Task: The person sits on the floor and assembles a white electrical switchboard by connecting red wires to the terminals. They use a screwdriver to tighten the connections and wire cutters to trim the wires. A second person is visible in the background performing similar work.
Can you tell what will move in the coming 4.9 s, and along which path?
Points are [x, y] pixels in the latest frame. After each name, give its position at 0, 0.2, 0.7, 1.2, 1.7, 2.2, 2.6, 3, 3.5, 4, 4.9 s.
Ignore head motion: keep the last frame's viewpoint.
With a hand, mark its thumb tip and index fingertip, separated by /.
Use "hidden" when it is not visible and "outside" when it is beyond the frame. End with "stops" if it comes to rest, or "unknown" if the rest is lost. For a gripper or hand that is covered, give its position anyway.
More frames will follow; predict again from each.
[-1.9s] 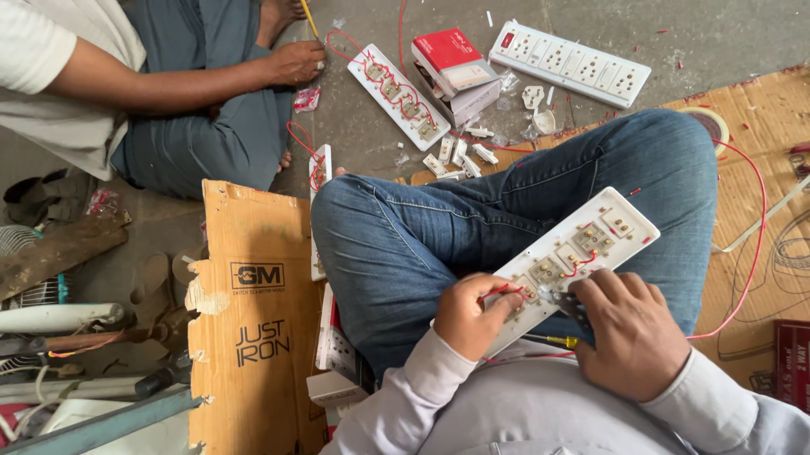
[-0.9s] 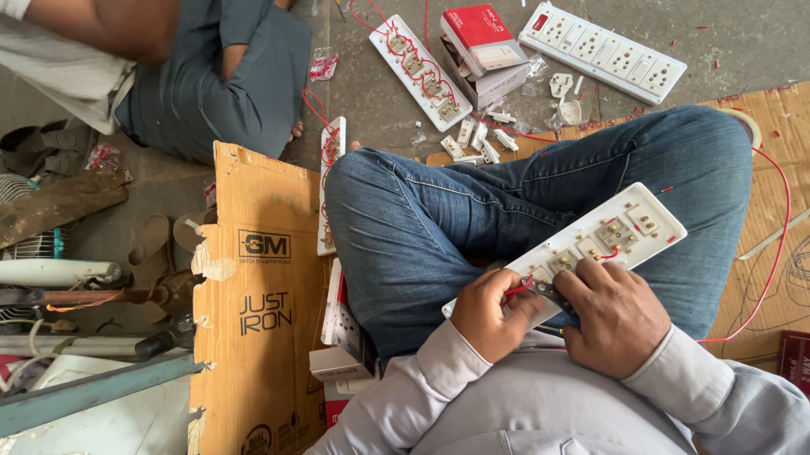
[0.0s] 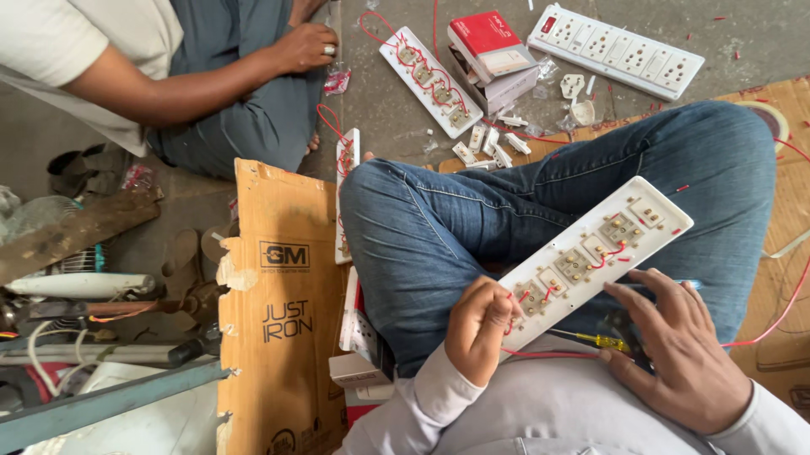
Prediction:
blue-handled wire cutters: [648, 331] [634, 304] [665, 294] stops
long red wire: [551, 355] [561, 358] [580, 354] [549, 290] [511, 312] [509, 317] [518, 314] [519, 315] [519, 319] [511, 317] [528, 306]
left hand: [510, 295]/[516, 312] [514, 327]/[532, 332] [548, 342]/[550, 340] [514, 315]/[510, 304] [484, 317]/[485, 310] [489, 323]/[485, 318] [486, 314]/[492, 317] [492, 323]/[493, 305] [486, 330]/[493, 312] [486, 332]/[488, 317] [509, 298]/[504, 302]
right hand: [608, 357]/[612, 287] [606, 346]/[602, 292] [607, 359]/[587, 345] [564, 304]/[559, 291] [515, 320]/[502, 309] [510, 328]/[505, 317] [517, 323]/[512, 314] [512, 323]/[508, 314] [513, 326]/[511, 318] [516, 327]/[512, 316] [524, 317]/[524, 302]

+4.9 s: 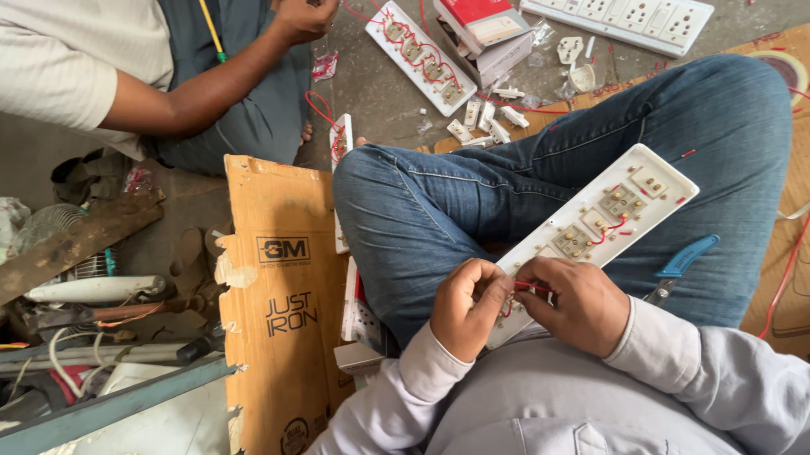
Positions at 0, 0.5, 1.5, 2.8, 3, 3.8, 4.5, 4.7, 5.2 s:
white switchboard with exposed terminals: [580, 245] [580, 245] [570, 239] [555, 240] [553, 240] [548, 239] [556, 239] stops
long red wire: [528, 287] [537, 279] [552, 318] [560, 323] stops
left hand: [508, 280]/[503, 285] [528, 278]/[533, 272] [519, 269]/[513, 268] [527, 268]/[527, 264] [526, 269]/[527, 262] [528, 267]/[521, 264] [533, 262]/[526, 260] [529, 262]/[521, 265] [532, 268]/[524, 265]
right hand: [524, 299]/[524, 284] [538, 311]/[531, 298] [566, 293]/[547, 281] [546, 267]/[543, 255] [541, 259]/[540, 252] [553, 257]/[544, 249] [565, 257]/[553, 248] [554, 263]/[549, 249] [558, 260]/[543, 252]

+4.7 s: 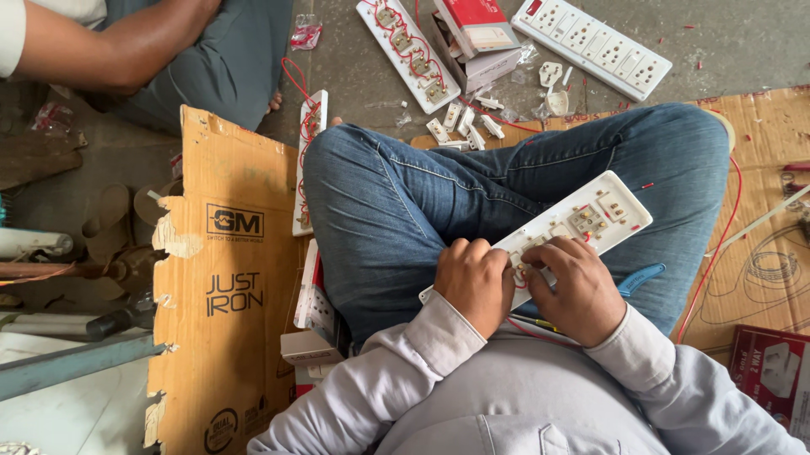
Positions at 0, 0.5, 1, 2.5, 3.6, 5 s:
white switchboard with exposed terminals: [540, 252] [542, 251] [546, 251] [551, 257] [537, 262] [491, 273]
yellow screwdriver: [542, 324] [542, 324] hidden hidden [559, 329] [536, 302]
left hand: [507, 270]/[499, 273] [511, 277]/[503, 273] [513, 273]/[502, 271] [516, 277]/[511, 275] [511, 276]/[524, 264] [478, 289]/[491, 282]
right hand: [532, 275]/[528, 260] [536, 272]/[523, 263] [525, 272]/[529, 264] [540, 275]/[529, 266] [577, 346]/[567, 325] [548, 318]/[547, 301]

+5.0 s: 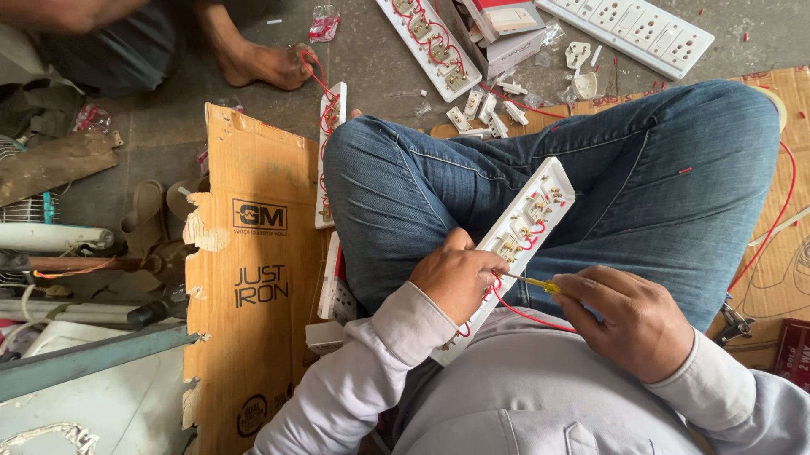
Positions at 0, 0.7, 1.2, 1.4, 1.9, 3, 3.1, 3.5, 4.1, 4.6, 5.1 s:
white switchboard with exposed terminals: [504, 259] [498, 251] [498, 250] [497, 250] [497, 249] [547, 283] [552, 280] [552, 277] [543, 278] [536, 266] [509, 277]
blue-handled wire cutters: [732, 325] [732, 325] [732, 325] [732, 325] [732, 325] [732, 325] [732, 325] [732, 325] [711, 322] [685, 326] [639, 333]
yellow screwdriver: [549, 287] [547, 289] [548, 288] [537, 283] [532, 279] [709, 275] [717, 261] [789, 254] [578, 323] stops
long red wire: [532, 318] [532, 318] [532, 318] [532, 318] [532, 318] [653, 268] [670, 255] [654, 233] [705, 286] [682, 261] [651, 251]
left hand: [490, 276]/[504, 269] [490, 274]/[501, 266] [489, 276]/[501, 265] [488, 275]/[500, 265] [485, 278]/[500, 262] [515, 287]/[539, 270] [513, 288]/[534, 268] [547, 230]/[536, 234] [614, 262]/[614, 247] [604, 238]/[604, 223] [587, 239]/[589, 224]
right hand: [561, 303]/[560, 286] [540, 305]/[550, 284] [538, 303]/[553, 274] [539, 295]/[556, 286] [536, 300]/[543, 288] [686, 291]/[696, 270] [684, 276]/[698, 252] [770, 274]/[786, 249] [696, 333]/[721, 343] [785, 311]/[807, 298] [654, 360]/[623, 311]

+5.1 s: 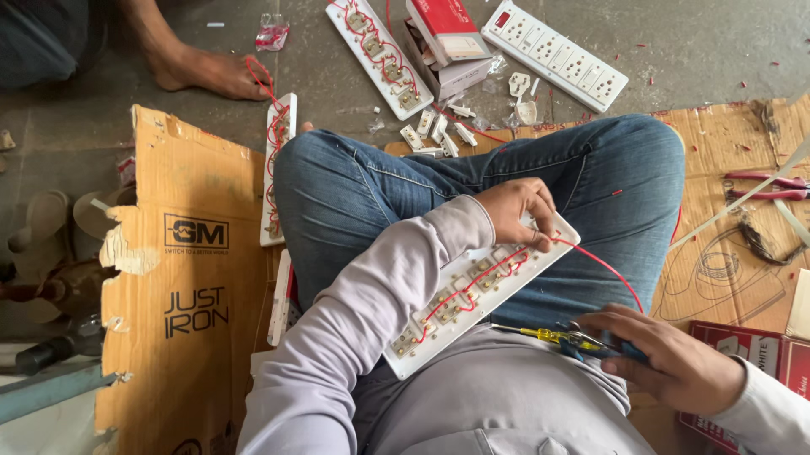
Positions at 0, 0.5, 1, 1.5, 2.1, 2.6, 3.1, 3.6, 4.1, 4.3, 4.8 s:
white switchboard with exposed terminals: [473, 292] [484, 300] [482, 302] [472, 310] [480, 291] stops
blue-handled wire cutters: [605, 346] [583, 306] [559, 297] [567, 310] [663, 341] [580, 324] [561, 316] [584, 300] [540, 314] [528, 307] [525, 309]
long red wire: [607, 267] [619, 262] [621, 262] [626, 260] [593, 294] [526, 358] [529, 287] [514, 348] [495, 344] [490, 342] [502, 344]
left hand: [545, 254]/[546, 240] [560, 255]/[556, 240] [567, 255]/[560, 239] [579, 254]/[571, 243] [523, 313]/[523, 300] [513, 310]/[520, 303] [545, 316]/[511, 306] [499, 299]/[474, 282] [491, 292]/[494, 287] [485, 287]/[490, 282] [520, 305]/[490, 286]
right hand: [608, 367]/[578, 322] [603, 346]/[568, 301] [568, 331]/[553, 313] [593, 349]/[553, 294] [645, 369]/[627, 280] [568, 346]/[555, 270] [557, 339]/[545, 280] [576, 336]/[571, 266] [544, 342]/[527, 273] [535, 335]/[514, 273] [529, 336]/[518, 288]

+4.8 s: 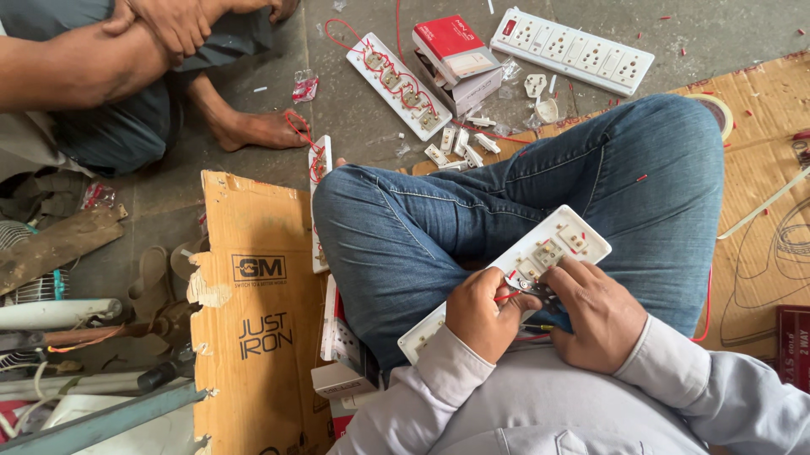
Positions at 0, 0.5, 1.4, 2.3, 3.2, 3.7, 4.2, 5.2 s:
blue-handled wire cutters: [552, 303] [599, 287] [656, 236] stops
long red wire: [529, 339] [529, 333] [514, 270] [648, 285] [619, 278] stops
left hand: [544, 299]/[513, 284] [538, 296]/[496, 283] [527, 305]/[535, 296] [465, 297]/[464, 290] [448, 307]/[444, 287] [459, 301]/[456, 298] [467, 310]/[467, 296] [460, 296]/[458, 287]
right hand: [562, 330]/[544, 283] [596, 327]/[598, 268] [531, 317]/[525, 293] [492, 284]/[484, 274] [472, 302]/[468, 293] [476, 312]/[468, 302] [478, 308]/[472, 301] [477, 302]/[474, 292]

